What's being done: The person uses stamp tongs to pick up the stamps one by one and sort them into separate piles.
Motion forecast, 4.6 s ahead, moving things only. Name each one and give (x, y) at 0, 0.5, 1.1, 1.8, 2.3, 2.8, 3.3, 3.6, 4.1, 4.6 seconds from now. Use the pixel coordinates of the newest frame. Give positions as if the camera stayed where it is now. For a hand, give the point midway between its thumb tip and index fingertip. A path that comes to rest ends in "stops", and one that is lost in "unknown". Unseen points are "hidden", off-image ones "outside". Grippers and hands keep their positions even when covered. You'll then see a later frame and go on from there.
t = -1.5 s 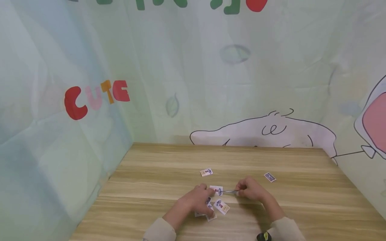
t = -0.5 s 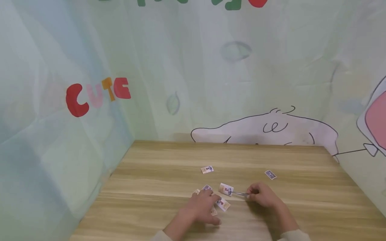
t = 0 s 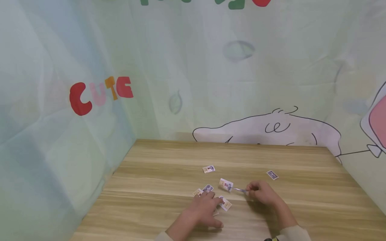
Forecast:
metal stamp tongs: (241, 190) (240, 181) (234, 178) (228, 175) (226, 172) (226, 171) (227, 170) (230, 171) (233, 173) (236, 178)
white stamp with orange and blue picture: (226, 185) (225, 174) (220, 172) (214, 171) (213, 168) stops
right hand: (239, 192) (238, 183) (231, 180) (225, 177) (223, 173) (224, 173) (226, 173) (229, 174) (232, 176) (234, 181)

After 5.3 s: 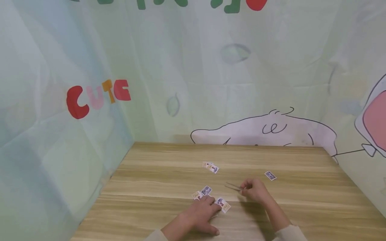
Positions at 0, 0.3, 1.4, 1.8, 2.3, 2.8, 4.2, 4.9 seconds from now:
metal stamp tongs: (234, 187) (234, 189) (239, 203) (239, 209) (237, 209) (237, 209) (239, 201) (243, 197)
white stamp with orange and blue picture: (223, 205) (223, 205) (223, 205) (223, 205) (223, 205) (223, 204) (225, 198) (229, 194)
right hand: (234, 190) (234, 192) (238, 206) (240, 210) (238, 210) (237, 210) (238, 203) (242, 199)

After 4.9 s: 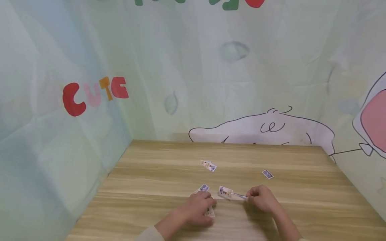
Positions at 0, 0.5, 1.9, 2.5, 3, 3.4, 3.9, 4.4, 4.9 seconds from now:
metal stamp tongs: (240, 195) (244, 196) (245, 188) (240, 183) (234, 179) (230, 176) (228, 173) (228, 173) (229, 176)
white stamp with orange and blue picture: (226, 193) (229, 191) (231, 184) (227, 179) (220, 174) (217, 172) stops
left hand: (207, 210) (204, 210) (195, 206) stops
right hand: (239, 198) (243, 198) (243, 190) (240, 186) (233, 181) (229, 178) (226, 175) (226, 176) (229, 180)

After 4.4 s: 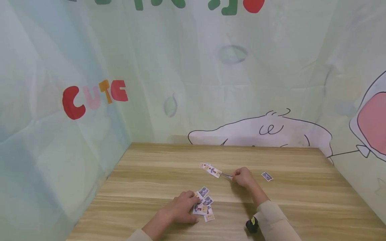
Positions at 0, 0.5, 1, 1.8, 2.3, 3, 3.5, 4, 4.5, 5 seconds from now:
metal stamp tongs: (227, 175) (229, 178) (232, 185) (225, 198) (222, 206) (217, 209) (216, 208) (217, 207) (220, 204) (222, 204)
white stamp with orange and blue picture: (200, 210) (200, 210) (200, 210) (200, 210) (200, 210) (200, 210) (201, 209) (201, 209) (205, 205) (207, 204)
right hand: (225, 179) (229, 182) (231, 189) (225, 200) (222, 207) (218, 209) (215, 208) (215, 208) (219, 206) (221, 205)

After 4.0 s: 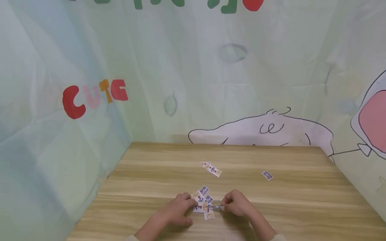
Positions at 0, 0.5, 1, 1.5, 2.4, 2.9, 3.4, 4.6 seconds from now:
metal stamp tongs: (217, 206) (220, 203) (222, 203) (226, 197) (227, 188) (224, 183) (221, 180) (219, 173)
white stamp with orange and blue picture: (201, 208) (205, 204) (207, 204) (212, 196) (212, 186) (210, 180) (208, 177) (206, 171)
right hand: (215, 207) (219, 205) (221, 204) (226, 199) (226, 190) (222, 185) (219, 181) (217, 177)

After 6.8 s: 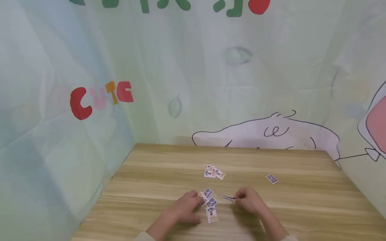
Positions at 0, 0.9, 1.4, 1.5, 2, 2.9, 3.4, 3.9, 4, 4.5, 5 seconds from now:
metal stamp tongs: (227, 197) (221, 204) (219, 205) (219, 205) (216, 201) (218, 202) (225, 198) (233, 196) (235, 196) (241, 195) (247, 196)
white stamp with orange and blue picture: (203, 198) (203, 198) (203, 198) (203, 198) (203, 198) (204, 199) (210, 192) (218, 189) (219, 189) (227, 188) (233, 188)
left hand: (195, 209) (190, 201) (190, 202) (190, 202) (190, 202) (191, 203) (196, 206) (200, 207) stops
right hand: (227, 200) (219, 206) (217, 207) (217, 207) (214, 204) (217, 204) (224, 201) (231, 199) (233, 199) (239, 198) (245, 199)

